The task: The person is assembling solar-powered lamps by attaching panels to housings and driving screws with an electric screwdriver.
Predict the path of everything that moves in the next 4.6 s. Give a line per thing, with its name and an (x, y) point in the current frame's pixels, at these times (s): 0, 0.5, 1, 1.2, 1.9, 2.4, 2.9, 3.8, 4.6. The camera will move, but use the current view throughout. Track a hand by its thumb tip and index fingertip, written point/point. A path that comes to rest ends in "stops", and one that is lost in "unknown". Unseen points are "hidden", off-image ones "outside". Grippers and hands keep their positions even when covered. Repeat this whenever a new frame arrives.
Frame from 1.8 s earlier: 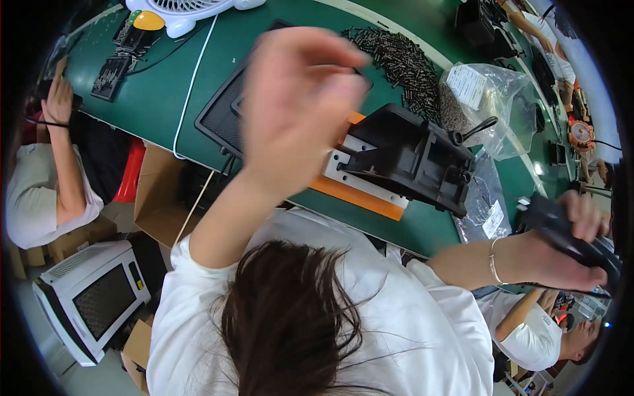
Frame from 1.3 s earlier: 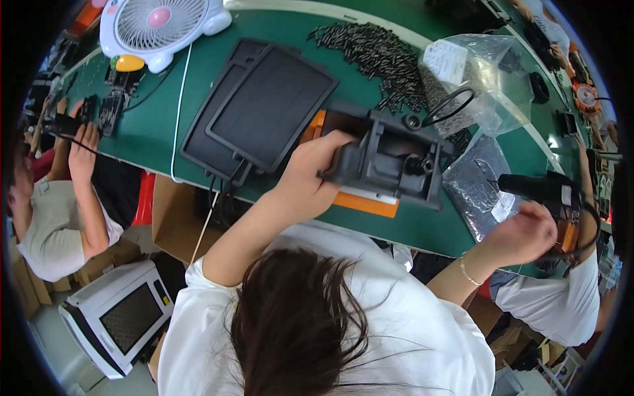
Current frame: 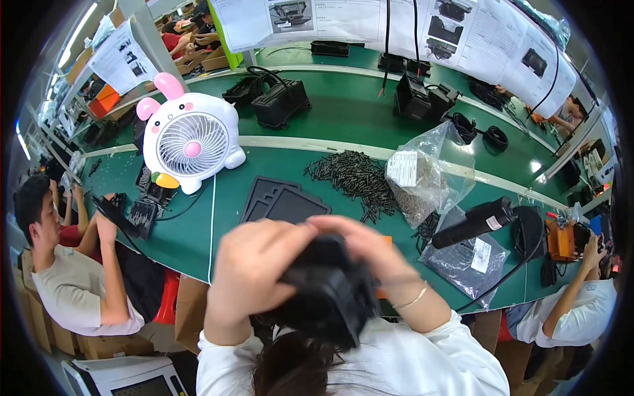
black lamp housing with attached solar panel: (322, 289) (333, 93) (341, 97) (341, 97) (341, 97) (341, 97) (341, 97) hidden hidden
black solar panel with cable: (295, 210) (295, 210) (284, 236) (284, 235) (271, 219) (271, 220) (273, 221) (274, 223) (251, 247)
stack of black solar panels: (266, 201) (266, 201) (256, 222) (262, 224) (280, 235) (282, 230) (278, 228) (271, 223) (257, 257)
left hand: (304, 274)/(310, 232) (234, 218)/(219, 196) (259, 251)/(237, 228) (249, 237)/(239, 222) (245, 226)/(248, 214) (234, 236)/(243, 221) (240, 246)/(251, 230) (257, 242)/(255, 230) (281, 326)/(283, 329)
right hand: (339, 246)/(303, 216) (353, 100)/(340, 109) (332, 164)/(328, 160) (325, 239)/(319, 202) (291, 203)/(296, 163) (259, 106)/(263, 100) (259, 104)/(260, 105) (219, 42)/(218, 45) (193, 257)/(177, 228)

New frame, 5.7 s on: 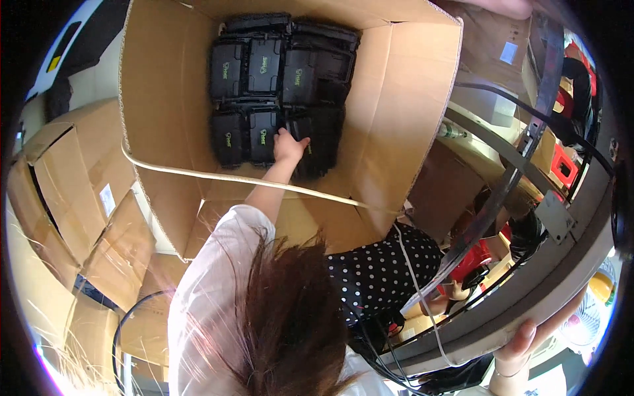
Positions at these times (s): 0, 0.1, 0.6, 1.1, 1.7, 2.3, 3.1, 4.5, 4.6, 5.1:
black lamp housing with green logo: (312, 139) (304, 145) (314, 89) (312, 95) (333, 99) (276, 150) (283, 151) (261, 140) (262, 141) (268, 157)
black lamp housing with green logo: (263, 135) (263, 135) (263, 135) (263, 135) (263, 135) (269, 121) (272, 127) (257, 111) (259, 112) (266, 124)
black lamp housing with green logo: (229, 138) (229, 138) (229, 138) (229, 138) (229, 138) (229, 138) (229, 138) (239, 123) (241, 124) (247, 130)
left hand: (306, 141)/(286, 132) (314, 142)/(299, 132) (312, 83)/(279, 70) (311, 88)/(282, 71) (337, 111)/(313, 80) (275, 141)/(257, 122) (285, 143)/(259, 124) (262, 126)/(247, 105) (266, 130)/(250, 106) (270, 143)/(253, 119)
right hand: (529, 331)/(585, 270) (530, 331)/(583, 271) (531, 327)/(584, 264) (533, 328)/(576, 264) (532, 324)/(587, 257) (535, 324)/(580, 258) (538, 325)/(583, 259) (525, 327)/(585, 266) (526, 332)/(584, 270) (532, 320)/(589, 254)

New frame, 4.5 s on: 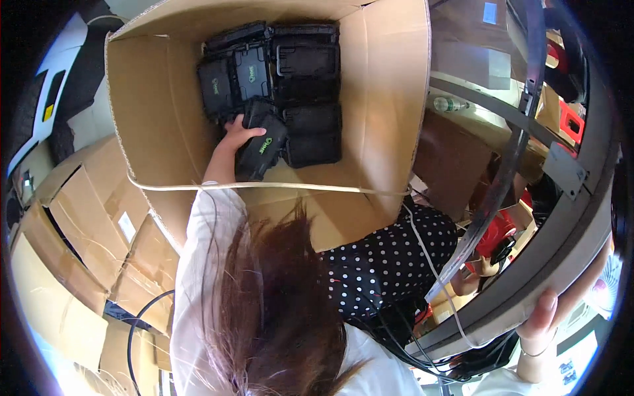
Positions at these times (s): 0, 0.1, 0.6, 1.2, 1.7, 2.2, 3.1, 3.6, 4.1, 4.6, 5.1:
black lamp housing with green logo: (263, 146) (265, 146) (273, 160) (238, 238) outside (547, 379) (554, 334) (554, 334) (554, 334) (552, 335) outside
black lamp housing with green logo: (256, 119) (257, 120) (265, 129) (265, 203) outside (517, 393) (519, 374) stops
black lamp housing with green logo: (241, 134) (242, 134) (249, 139) (256, 186) (279, 380) (504, 375) (515, 344) stops
black solar panel with cable: hidden hidden hidden (481, 341) (481, 341) (481, 341) (481, 341) (481, 341) (481, 346) (441, 357) (447, 341)
left hand: (262, 132)/(245, 115) (266, 135)/(247, 115) (272, 147)/(252, 128) (256, 227)/(249, 195) outside unknown
right hand: (544, 299)/(605, 222) (546, 306)/(604, 226) (551, 290)/(606, 206) (531, 222)/(599, 185) (575, 358)/(593, 263) (532, 353)/(541, 335) outside outside (434, 362)/(474, 368) (439, 377)/(443, 374) (444, 363)/(451, 363)

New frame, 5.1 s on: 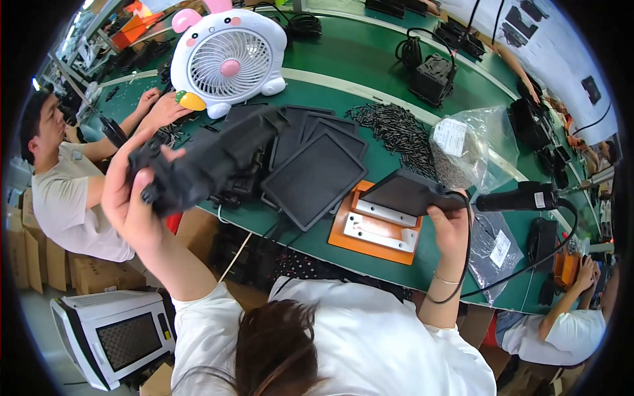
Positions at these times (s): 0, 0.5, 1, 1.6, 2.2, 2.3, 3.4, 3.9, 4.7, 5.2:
black electric screwdriver: (517, 200) (517, 200) (517, 200) (517, 200) (517, 200) (517, 200) (526, 200) (556, 193) (531, 181) (538, 149)
black lamp housing with green logo: (210, 160) (395, 242) (409, 222) (425, 243) (428, 252) (428, 252) (439, 251) (438, 254) (446, 253) (450, 252)
black solar panel with cable: (411, 194) (409, 200) (400, 191) (419, 214) (430, 225) (428, 223) (443, 224) (437, 230) (445, 230) (452, 231)
left hand: (139, 172)/(142, 132) (374, 226)/(387, 195) (376, 183)/(388, 173) (394, 223)/(398, 210) (393, 160)/(396, 159) (392, 162)/(396, 160) (446, 225)/(461, 220) (432, 236)/(446, 200) (443, 234)/(449, 204) (448, 235)/(451, 210)
right hand: (423, 205)/(434, 192) (390, 267)/(429, 238) (421, 240)/(458, 232) (444, 246)/(455, 211) (444, 264)/(460, 240) (441, 263)/(456, 246) (520, 186)/(537, 189) (608, 253)/(595, 151) (568, 237)/(575, 163) (576, 172)/(558, 132)

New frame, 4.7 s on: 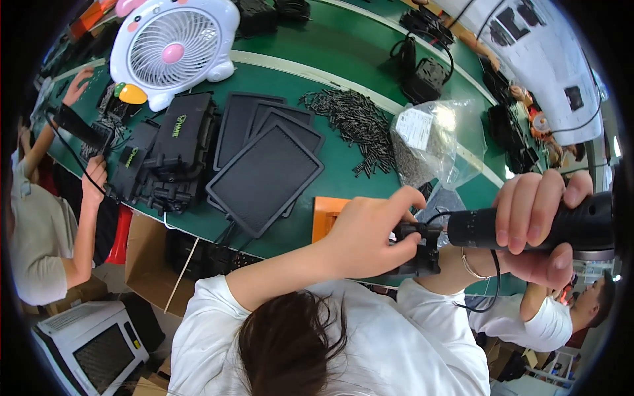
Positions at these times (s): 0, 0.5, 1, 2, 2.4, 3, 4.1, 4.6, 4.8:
black electric screwdriver: (533, 226) (536, 180) (542, 254) (498, 207) stops
black lamp housing with green logo: (411, 254) (414, 253) (404, 246) (349, 334) (375, 350) (331, 268) (353, 16) stops
black solar panel with cable: (408, 230) (413, 230) (405, 227) (422, 247) (401, 230) (367, 227) (361, 6) stops
black solar panel with cable: (265, 179) (265, 179) (265, 179) (265, 179) (265, 179) (265, 179) (268, 180) (341, 205) (353, 213)
left hand: (409, 239)/(416, 207) (414, 240)/(418, 213) (399, 237)/(402, 211) (297, 309)/(314, 303) (369, 323)/(401, 333) (330, 240)/(347, 191) (244, 242)/(230, 236) (360, 314)/(360, 292) (415, 310)/(413, 291)
right hand: (552, 269)/(570, 195) (565, 195)/(549, 149) (571, 290)/(574, 232) (464, 204)/(456, 196) (404, 175)/(381, 149) (396, 297)/(408, 283) (322, 25)/(320, 30) (362, 256)/(377, 210) (362, 298)/(365, 263)

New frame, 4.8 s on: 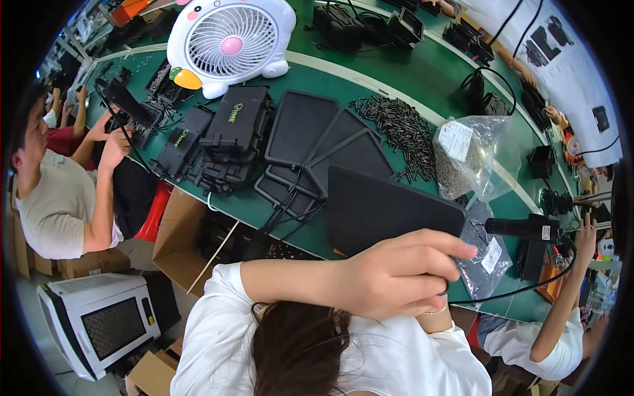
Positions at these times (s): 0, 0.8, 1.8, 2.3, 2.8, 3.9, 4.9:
black lamp housing with green logo: (236, 123) (219, 126) (406, 259) (397, 261) (389, 259) (395, 257) (409, 258)
black solar panel with cable: (394, 213) (425, 218) (419, 225) (411, 226) (413, 227) (417, 227) (433, 232)
left hand: (445, 304)/(445, 285) (191, 129)/(192, 111) (405, 213)/(418, 204) (402, 173)/(402, 167) (389, 171)/(390, 168) (434, 236)/(447, 217) (440, 238)/(457, 226)
right hand: (393, 295)/(401, 261) (462, 249)/(480, 243) (429, 274)/(442, 242) (429, 281)/(442, 237) (417, 287)/(446, 237) (414, 277)/(458, 230) (487, 249)/(492, 241)

